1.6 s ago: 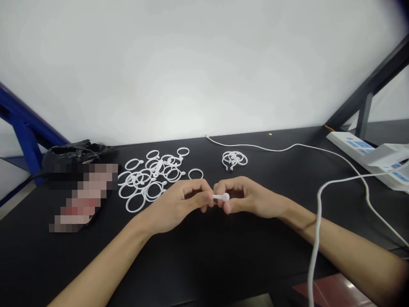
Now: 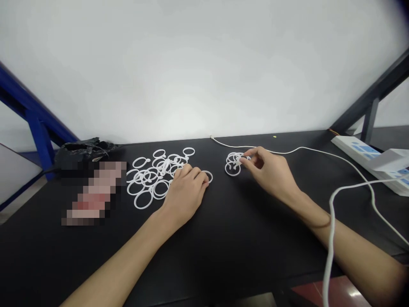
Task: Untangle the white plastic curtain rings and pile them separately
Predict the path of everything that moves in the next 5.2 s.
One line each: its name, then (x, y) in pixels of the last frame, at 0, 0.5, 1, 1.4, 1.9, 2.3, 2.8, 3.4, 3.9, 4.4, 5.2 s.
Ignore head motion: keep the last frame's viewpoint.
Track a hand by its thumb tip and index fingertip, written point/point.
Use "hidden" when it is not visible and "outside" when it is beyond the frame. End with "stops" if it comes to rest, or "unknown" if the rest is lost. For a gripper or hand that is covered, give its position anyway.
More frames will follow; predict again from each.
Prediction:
white plastic curtain ring: (206, 177) (222, 190) (222, 195) (225, 204) (222, 181) (243, 161) hidden hidden hidden hidden hidden
white plastic curtain ring: hidden hidden hidden hidden hidden hidden (184, 173) (202, 169) (221, 195) (224, 180) (248, 160)
left hand: (207, 181)/(208, 185) (219, 184)/(217, 195) (223, 197)/(222, 209) (224, 203)/(221, 218) (210, 176)/(213, 169) (189, 176)/(183, 175) (185, 174)/(183, 181) (201, 172)/(201, 179) (223, 193)/(214, 207) (216, 172)/(212, 190) (190, 175)/(185, 178)
right hand: (240, 160)/(244, 158) (225, 198)/(226, 198) (225, 199)/(227, 205) (227, 205)/(237, 210) (230, 177)/(226, 177) (246, 157)/(246, 162) (251, 156)/(252, 160) (223, 182)/(215, 166) (223, 201)/(225, 201) (235, 174)/(238, 180) (250, 156)/(252, 163)

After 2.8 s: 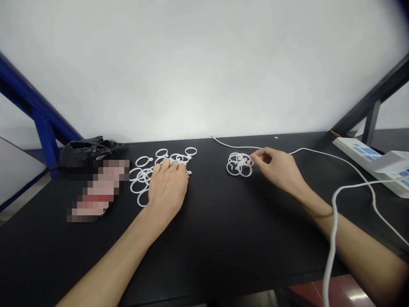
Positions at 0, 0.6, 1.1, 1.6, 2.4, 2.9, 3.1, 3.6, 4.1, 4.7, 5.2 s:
white plastic curtain ring: (187, 172) (205, 169) (224, 193) (226, 179) (249, 160) hidden hidden hidden hidden hidden hidden
white plastic curtain ring: hidden hidden hidden hidden hidden (193, 169) (197, 169) (219, 180) (226, 194) (249, 154) hidden
left hand: (188, 174)/(186, 180) (204, 172)/(203, 178) (225, 192)/(217, 205) (219, 171)/(215, 189) (192, 175)/(187, 178) (195, 172)/(191, 178) (198, 172)/(195, 180) (215, 178)/(214, 188) (227, 188)/(224, 202) (211, 172)/(211, 162) (192, 161)/(189, 161)
right hand: (253, 156)/(253, 160) (225, 181)/(217, 166) (226, 199)/(227, 200) (238, 173)/(240, 179) (251, 156)/(254, 164) (253, 155)/(256, 163) (254, 155)/(256, 164) (228, 183)/(223, 179) (227, 197)/(227, 201) (251, 151)/(245, 154) (254, 153)/(253, 156)

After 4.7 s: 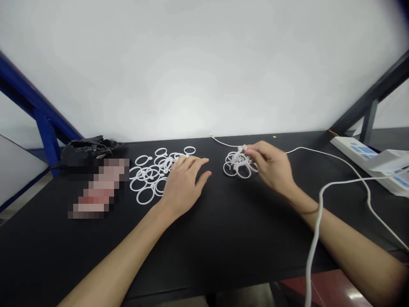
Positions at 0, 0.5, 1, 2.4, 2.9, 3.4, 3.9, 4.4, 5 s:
white plastic curtain ring: hidden hidden (195, 156) (222, 187) (250, 151) hidden hidden hidden hidden
white plastic curtain ring: (190, 150) (190, 150) (190, 150) (190, 150) (190, 150) (195, 153) (201, 156) (207, 174) (221, 182)
left hand: (209, 170)/(209, 160) (190, 160)/(188, 160) (197, 161)/(197, 164) (215, 183)/(219, 188) (207, 177)/(210, 179) (202, 161)/(199, 157) (203, 158)/(200, 162) (209, 176)/(208, 181) (219, 181)/(220, 184)
right hand: (248, 150)/(243, 153) (252, 151)/(251, 155) (255, 149)/(253, 153) (229, 187)/(227, 193) (249, 150)/(249, 151) (244, 152)/(242, 156) (246, 152)/(243, 157) (246, 153)/(244, 155) (223, 185)/(226, 187)

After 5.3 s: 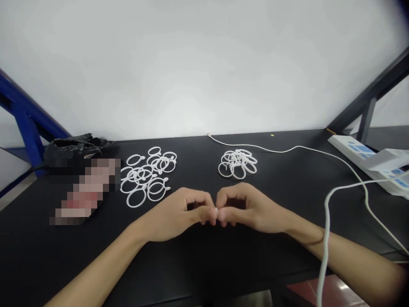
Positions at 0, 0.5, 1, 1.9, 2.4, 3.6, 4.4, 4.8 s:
white plastic curtain ring: (216, 211) (219, 225) (237, 150) hidden hidden hidden hidden hidden
white plastic curtain ring: hidden hidden hidden hidden (217, 183) (229, 153) (232, 153) (223, 153)
white plastic curtain ring: hidden hidden hidden hidden (170, 157) hidden (181, 161) (208, 185)
left hand: (220, 209)/(213, 222) (216, 220)/(206, 234) (178, 163)/(178, 158) (175, 167)/(173, 170) (211, 185)/(210, 194) (176, 163)/(182, 151) (183, 164)/(182, 168) (206, 183)/(205, 194)
right hand: (217, 219)/(219, 219) (227, 229)/(236, 232) (239, 154)/(238, 155) (240, 151)/(238, 147) (214, 183)/(209, 186) (230, 157)/(227, 152) (231, 154)/(228, 152) (209, 190)/(206, 185)

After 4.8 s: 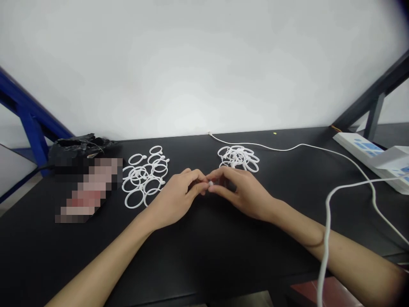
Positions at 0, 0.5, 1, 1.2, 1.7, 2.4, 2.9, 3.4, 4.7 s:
white plastic curtain ring: (224, 152) (224, 152) (209, 146) (227, 139) hidden hidden hidden hidden hidden
white plastic curtain ring: (209, 183) (208, 188) (198, 177) (197, 181) (200, 186) (203, 188) (203, 191) (225, 150) hidden
left hand: (207, 182)/(206, 193) (205, 183)/(204, 196) (199, 174)/(197, 186) (203, 177)/(200, 190) (206, 182)/(204, 192) (207, 182)/(204, 196) (200, 185)/(200, 202) (161, 158)/(166, 158) (200, 179)/(197, 188)
right hand: (210, 189)/(207, 184) (216, 190)/(211, 186) (211, 150)/(212, 152) (228, 140)/(229, 143) (222, 148)/(227, 151) (207, 189)/(209, 194) (214, 196)/(221, 201) (229, 152)/(223, 151) (203, 189)/(198, 184)

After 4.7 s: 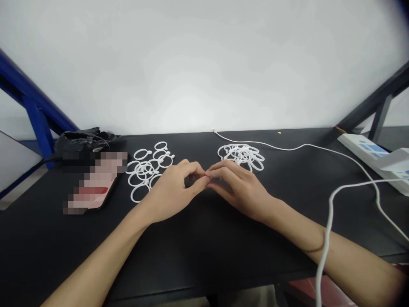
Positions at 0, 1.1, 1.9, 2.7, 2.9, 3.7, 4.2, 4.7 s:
white plastic curtain ring: (206, 176) (214, 187) (224, 157) (218, 161) (218, 161) hidden hidden hidden
white plastic curtain ring: hidden hidden hidden (218, 199) (221, 211) (219, 167) (216, 170) (214, 172)
left hand: (208, 176)/(204, 185) (209, 182)/(209, 193) (170, 162)/(167, 167) (215, 193)/(207, 208) (220, 211)/(209, 223) (165, 160)/(166, 155) (167, 160)/(163, 156) (169, 162)/(163, 170)
right hand: (211, 185)/(206, 180) (222, 188)/(226, 197) (230, 161)/(223, 161) (210, 215)/(213, 204) (217, 234)/(219, 218) (230, 169)/(218, 173) (234, 171)/(218, 171) (227, 174)/(217, 171)

